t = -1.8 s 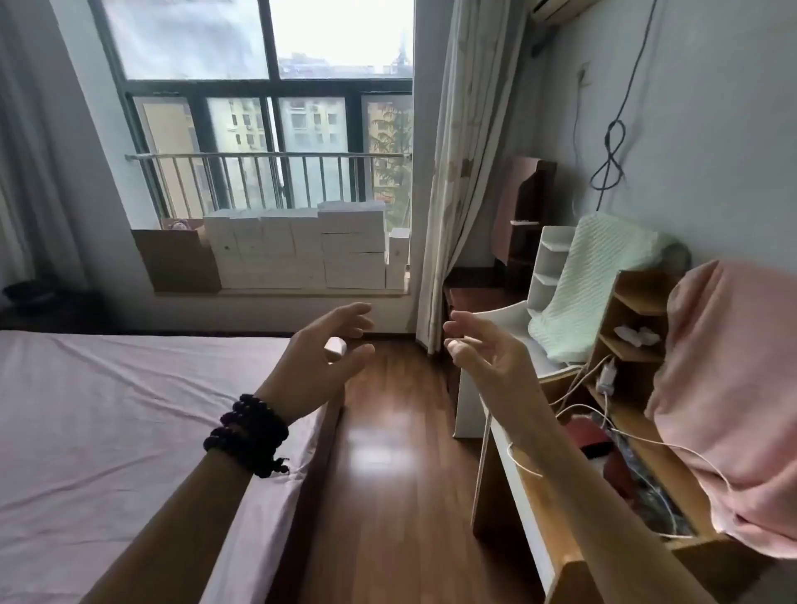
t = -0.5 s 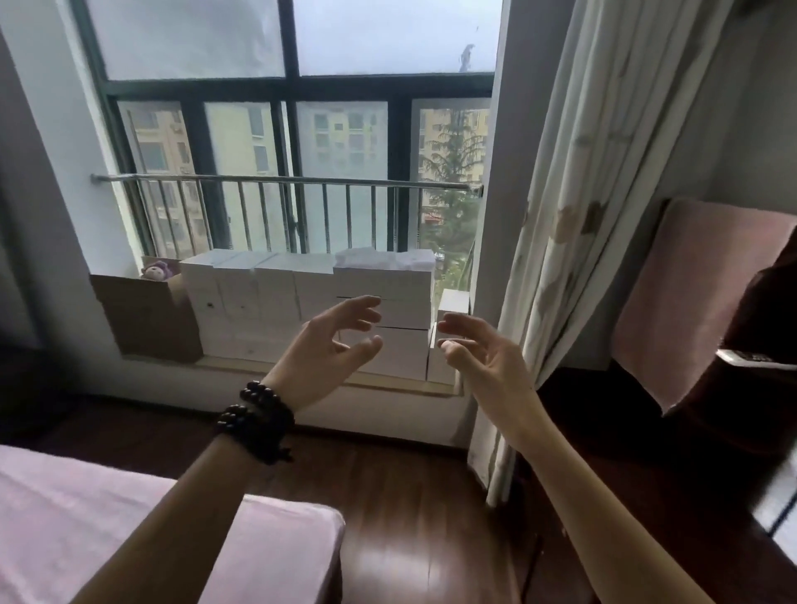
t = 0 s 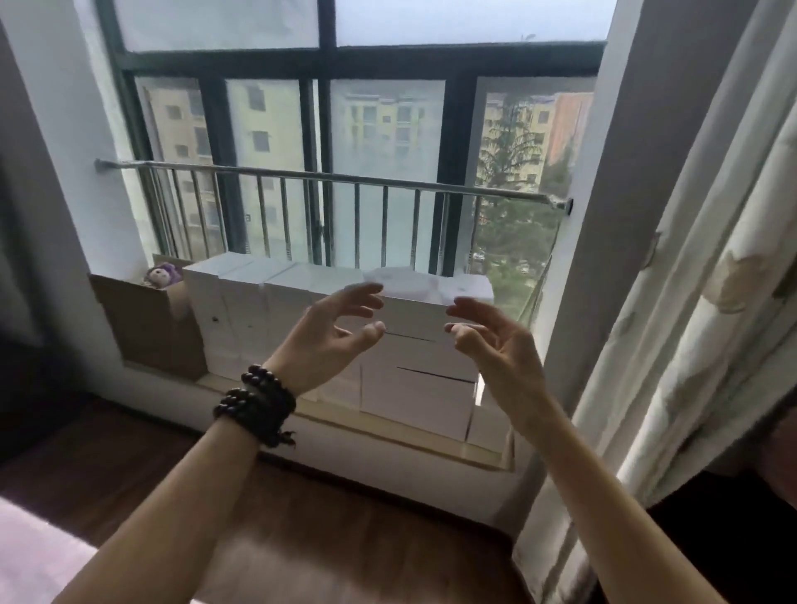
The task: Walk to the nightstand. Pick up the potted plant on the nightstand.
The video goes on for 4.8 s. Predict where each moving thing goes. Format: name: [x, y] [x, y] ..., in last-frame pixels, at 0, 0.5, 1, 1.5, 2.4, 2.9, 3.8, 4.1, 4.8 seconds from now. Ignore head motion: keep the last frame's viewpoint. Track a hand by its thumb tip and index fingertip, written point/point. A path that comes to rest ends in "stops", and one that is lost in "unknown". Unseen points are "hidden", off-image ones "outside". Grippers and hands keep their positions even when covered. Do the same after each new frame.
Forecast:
left hand: [379, 327]/[380, 285] [276, 261]/[272, 241] [144, 254]/[135, 239] [58, 232]/[51, 218] outside outside outside outside outside
right hand: [455, 328]/[453, 298] [305, 250]/[299, 237] [177, 236]/[167, 228] [87, 223]/[76, 216] outside outside outside outside outside

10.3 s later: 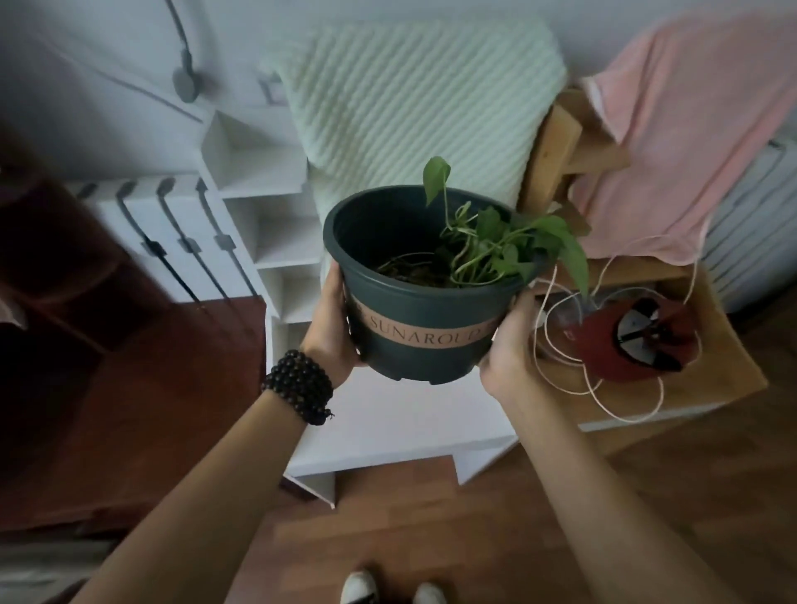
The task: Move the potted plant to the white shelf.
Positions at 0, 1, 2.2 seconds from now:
dark green pot with leafy plant: [427, 281] [409, 348] [409, 370]
left hand: [340, 250]/[379, 265] [331, 343]/[364, 351] [350, 245]/[350, 249]
right hand: [522, 274]/[480, 272] [471, 341]/[441, 340] [471, 254]/[480, 245]

